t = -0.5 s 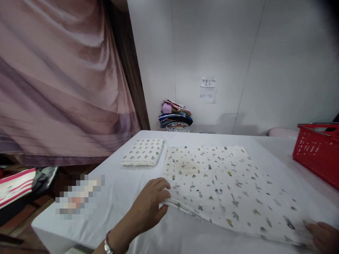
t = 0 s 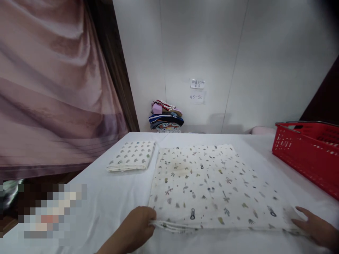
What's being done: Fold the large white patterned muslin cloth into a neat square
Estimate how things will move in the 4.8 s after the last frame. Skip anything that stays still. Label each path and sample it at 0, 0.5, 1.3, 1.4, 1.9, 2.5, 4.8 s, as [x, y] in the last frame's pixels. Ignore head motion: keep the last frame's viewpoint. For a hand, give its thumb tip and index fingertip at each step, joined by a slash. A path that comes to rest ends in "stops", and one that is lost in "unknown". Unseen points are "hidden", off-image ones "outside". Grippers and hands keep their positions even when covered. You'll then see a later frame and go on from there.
large white patterned muslin cloth: [207, 185] [205, 180] [194, 180] [194, 179] [174, 185] [176, 184] [256, 203]
left hand: [147, 228]/[150, 232] [130, 189]/[132, 192] [224, 214]/[229, 208] [215, 209]/[219, 204] [141, 197]/[139, 194] [141, 196]/[138, 193] [147, 130]/[149, 120]

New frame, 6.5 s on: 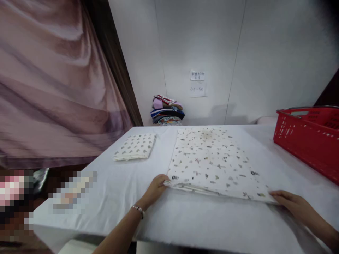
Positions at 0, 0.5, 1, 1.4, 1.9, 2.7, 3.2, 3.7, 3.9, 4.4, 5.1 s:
left hand: [166, 186]/[171, 184] [165, 197]/[173, 188] [199, 196]/[200, 196] [197, 192]/[198, 193] [198, 193]/[201, 196] [206, 196]/[208, 198] [206, 193]/[207, 194] [208, 198]/[208, 201] [208, 198]/[208, 202] [208, 197]/[208, 200] [206, 195]/[208, 195]
right hand: [273, 196]/[270, 196] [274, 201]/[271, 198] [227, 197]/[222, 196] [228, 194]/[223, 191] [225, 194]/[222, 192] [226, 196]/[220, 193] [225, 196]/[222, 195] [229, 200]/[225, 199] [228, 200]/[224, 199] [228, 199]/[222, 196] [226, 197]/[222, 196]

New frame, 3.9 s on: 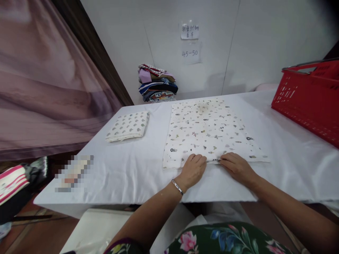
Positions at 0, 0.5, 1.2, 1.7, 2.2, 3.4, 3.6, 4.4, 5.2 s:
left hand: [205, 164]/[204, 167] [204, 163]/[204, 166] [202, 162]/[204, 162] [204, 161]/[204, 161] [205, 165]/[205, 163] [203, 163]/[203, 164] [204, 165]/[204, 164] [199, 166]/[205, 165] [200, 163]/[205, 160]
right hand: [223, 164]/[219, 164] [223, 163]/[217, 161] [221, 162]/[218, 161] [221, 161]/[217, 160] [223, 164]/[216, 162] [222, 161]/[216, 160] [224, 163]/[216, 161] [224, 163]/[217, 161] [269, 159]/[257, 149]

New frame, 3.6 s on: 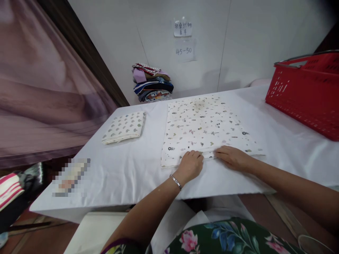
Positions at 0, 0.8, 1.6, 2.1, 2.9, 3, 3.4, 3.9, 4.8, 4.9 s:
right hand: [221, 158]/[213, 156] [221, 158]/[214, 157] [264, 152]/[253, 143] [259, 153]/[253, 151] [258, 154]/[255, 157] [257, 155]/[250, 156] [246, 154]/[240, 153] [244, 152]/[237, 153] [241, 151]/[235, 151] [241, 148]/[236, 149]

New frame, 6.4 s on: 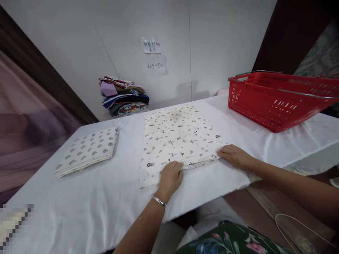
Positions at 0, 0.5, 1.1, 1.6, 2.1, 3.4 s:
left hand: [179, 171]/[184, 166] [179, 171]/[184, 166] [180, 166]/[185, 165] [183, 172]/[188, 168] [184, 173]/[190, 169] [148, 188]/[153, 182]
right hand: [224, 157]/[217, 156] [226, 156]/[220, 155] [228, 146]/[224, 148] [232, 152]/[225, 153] [235, 152]/[227, 152] [190, 174]/[187, 171]

